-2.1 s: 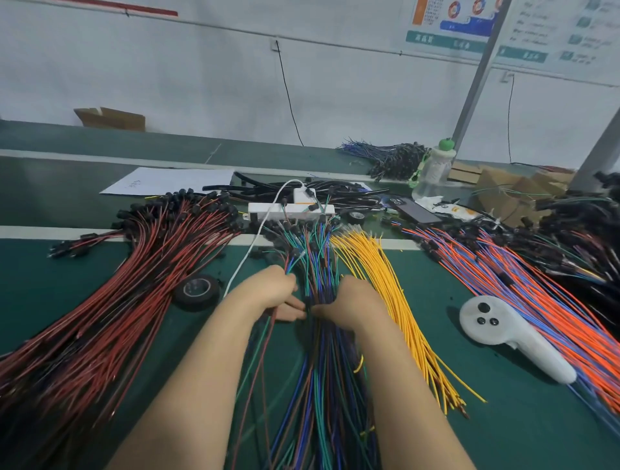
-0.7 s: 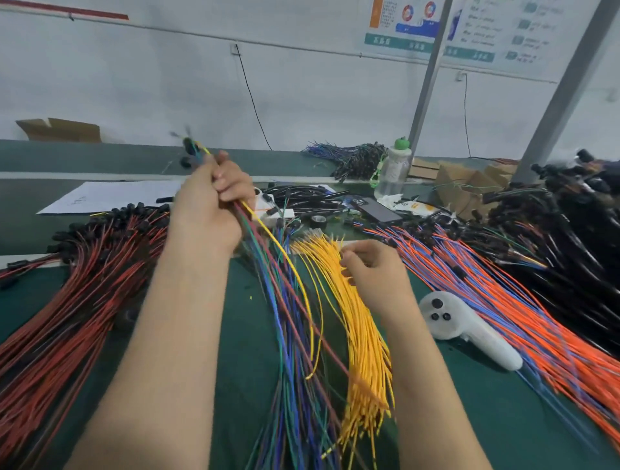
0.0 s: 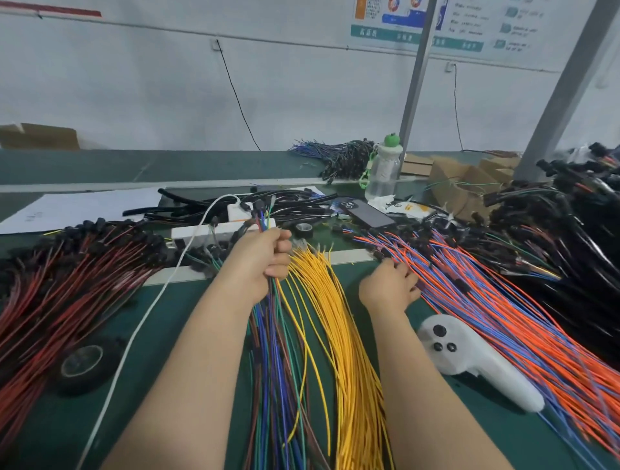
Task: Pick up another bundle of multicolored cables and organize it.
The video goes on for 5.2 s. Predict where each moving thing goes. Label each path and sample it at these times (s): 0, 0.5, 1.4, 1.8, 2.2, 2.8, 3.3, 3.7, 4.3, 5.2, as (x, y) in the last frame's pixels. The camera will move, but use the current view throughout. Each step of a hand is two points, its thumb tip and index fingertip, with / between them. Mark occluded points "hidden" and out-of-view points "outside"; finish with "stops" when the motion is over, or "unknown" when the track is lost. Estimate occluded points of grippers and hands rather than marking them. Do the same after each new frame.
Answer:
multicolored cable bundle: (275, 300) (278, 308) (267, 275) (238, 296) (259, 270) (312, 283) (353, 269) (340, 275) (375, 275) (354, 281)
left hand: (281, 233)/(289, 236) (287, 243)/(298, 250) (236, 199)/(247, 206) (219, 198)/(232, 208) (254, 217)/(291, 259) (267, 299)/(287, 324) (240, 290)/(262, 299) (251, 297)/(259, 295) (273, 327)/(285, 323) (235, 291)/(266, 297)
right hand: (375, 280)/(388, 265) (374, 279)/(390, 263) (278, 205)/(274, 232) (230, 252)/(225, 290) (291, 180)/(274, 208) (374, 210)/(351, 235) (360, 231)/(333, 257) (315, 253)/(290, 282) (363, 251)/(336, 270) (321, 254)/(303, 278)

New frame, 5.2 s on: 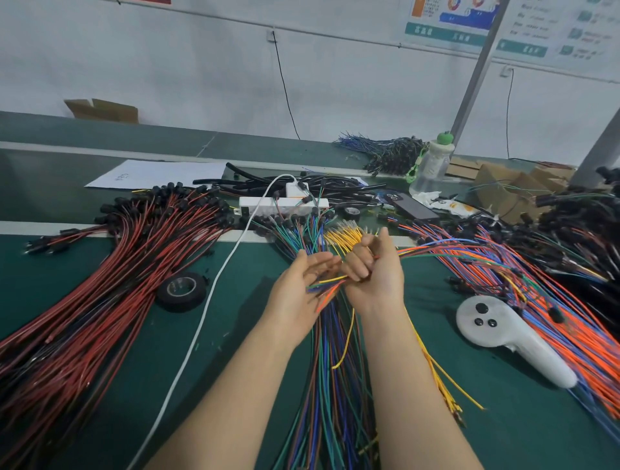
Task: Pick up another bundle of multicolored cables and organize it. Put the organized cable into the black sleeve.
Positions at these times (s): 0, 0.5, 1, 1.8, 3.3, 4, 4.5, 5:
multicolored cable bundle: (412, 251) (427, 251) (421, 252) (416, 248) (403, 249) (404, 206) (403, 184) (410, 195)
black sleeve: hidden hidden hidden hidden hidden hidden (260, 179) (232, 140)
left hand: (305, 248)/(331, 256) (338, 280)/(343, 284) (318, 258)/(338, 270) (342, 279)/(352, 295) (298, 246)/(332, 250) (285, 180)/(299, 179) (252, 194)/(251, 190) (177, 77)/(182, 88)
right hand: (382, 226)/(368, 242) (409, 232)/(388, 245) (401, 230)/(378, 243) (394, 226)/(374, 244) (362, 231)/(344, 251) (374, 181)/(354, 189) (391, 166)/(374, 167) (390, 178)/(372, 178)

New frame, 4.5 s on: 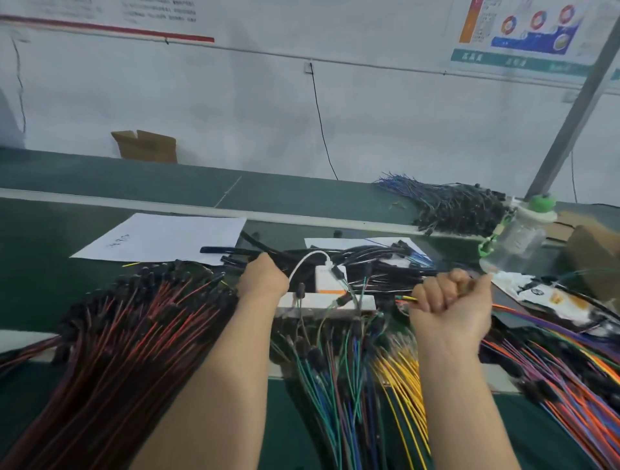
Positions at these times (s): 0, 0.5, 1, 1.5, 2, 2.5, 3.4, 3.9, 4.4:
multicolored cable bundle: (513, 314) (546, 360) outside outside outside outside outside outside outside
black sleeve: (281, 257) (227, 251) outside outside outside outside outside outside outside
left hand: (268, 280)/(268, 270) (131, 160)/(144, 174) outside outside outside outside outside outside outside
right hand: (483, 270)/(459, 280) (492, 306)/(466, 317) outside outside outside outside outside outside outside

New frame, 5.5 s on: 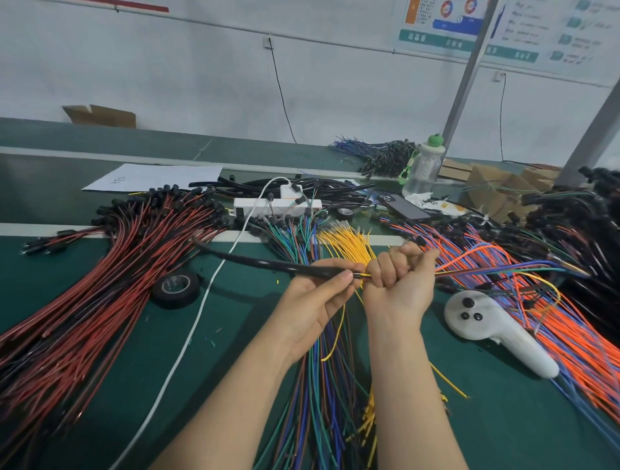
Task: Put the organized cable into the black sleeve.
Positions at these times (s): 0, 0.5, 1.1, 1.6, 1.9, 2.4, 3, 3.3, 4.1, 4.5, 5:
multicolored cable bundle: (457, 271) (447, 272) (384, 253) (382, 239) (378, 237) (364, 232) (323, 218) (316, 220) (397, 224) outside outside
black sleeve: (273, 266) (280, 268) (245, 227) (243, 222) (247, 220) (238, 219) (261, 221) (263, 222) (392, 224) outside outside
left hand: (351, 275)/(357, 266) (351, 271)/(354, 267) (343, 241)/(344, 242) (309, 208)/(324, 212) (313, 206)/(330, 211) (296, 202)/(312, 208) (321, 205)/(341, 211) (340, 210)/(358, 216) (412, 234)/(395, 267) outside outside
right hand: (434, 244)/(406, 250) (421, 240)/(391, 246) (407, 225)/(387, 247) (386, 210)/(363, 215) (402, 217)/(381, 231) (415, 218)/(383, 210) (396, 202)/(363, 198) (384, 212)/(350, 199) (490, 222)/(452, 206) outside outside

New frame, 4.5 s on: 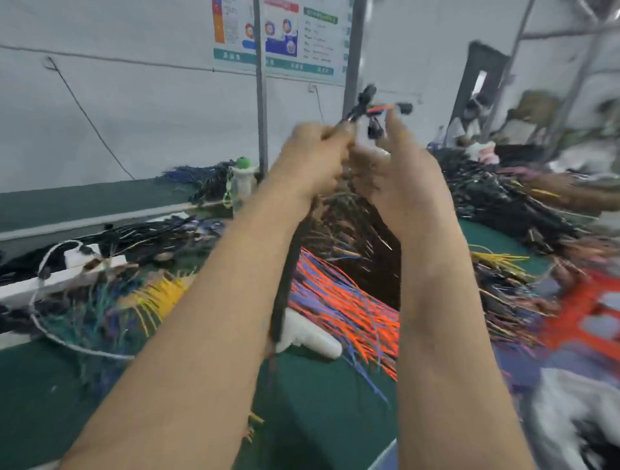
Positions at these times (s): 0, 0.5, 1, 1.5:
multicolored cable bundle: (305, 218) (419, 211) (435, 189) (420, 212)
black sleeve: (300, 233) (421, 214) (439, 190) (423, 215)
left hand: (346, 124)/(356, 147) (414, 215)/(411, 220) (423, 182)/(424, 192) (356, 191)/(366, 193)
right hand: (386, 117)/(353, 137) (422, 221)/(417, 208) (435, 199)/(432, 186) (381, 196)/(392, 178)

